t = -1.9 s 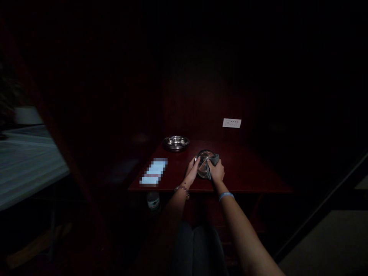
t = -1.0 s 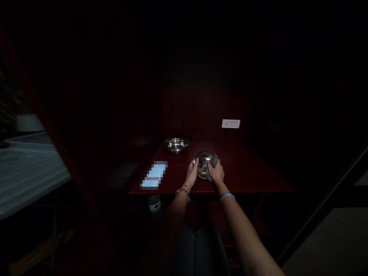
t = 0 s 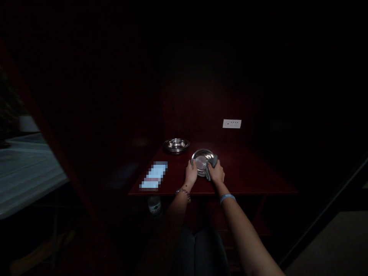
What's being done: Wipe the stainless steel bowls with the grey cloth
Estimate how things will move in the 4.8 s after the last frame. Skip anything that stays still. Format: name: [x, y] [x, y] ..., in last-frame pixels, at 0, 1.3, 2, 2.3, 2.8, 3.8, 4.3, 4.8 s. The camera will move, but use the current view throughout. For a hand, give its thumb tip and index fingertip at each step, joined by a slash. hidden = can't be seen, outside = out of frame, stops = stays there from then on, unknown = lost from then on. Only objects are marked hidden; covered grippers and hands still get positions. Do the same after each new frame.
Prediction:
left hand: [195, 161]/[197, 159] [202, 162]/[200, 156] [204, 166]/[199, 159] [196, 159]/[196, 154] [204, 162]/[201, 156] [199, 162]/[199, 158] [201, 161]/[199, 156] [203, 164]/[198, 156]

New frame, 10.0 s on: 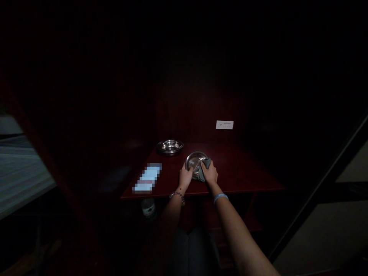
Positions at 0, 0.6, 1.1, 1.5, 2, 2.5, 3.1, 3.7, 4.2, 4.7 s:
left hand: [192, 169]/[191, 162] [194, 168]/[193, 164] [199, 167]/[193, 159] [201, 169]/[195, 160] [199, 168]/[194, 158] [196, 165]/[194, 157] [195, 165]/[194, 159] [198, 166]/[195, 161] [199, 167]/[195, 159] unknown

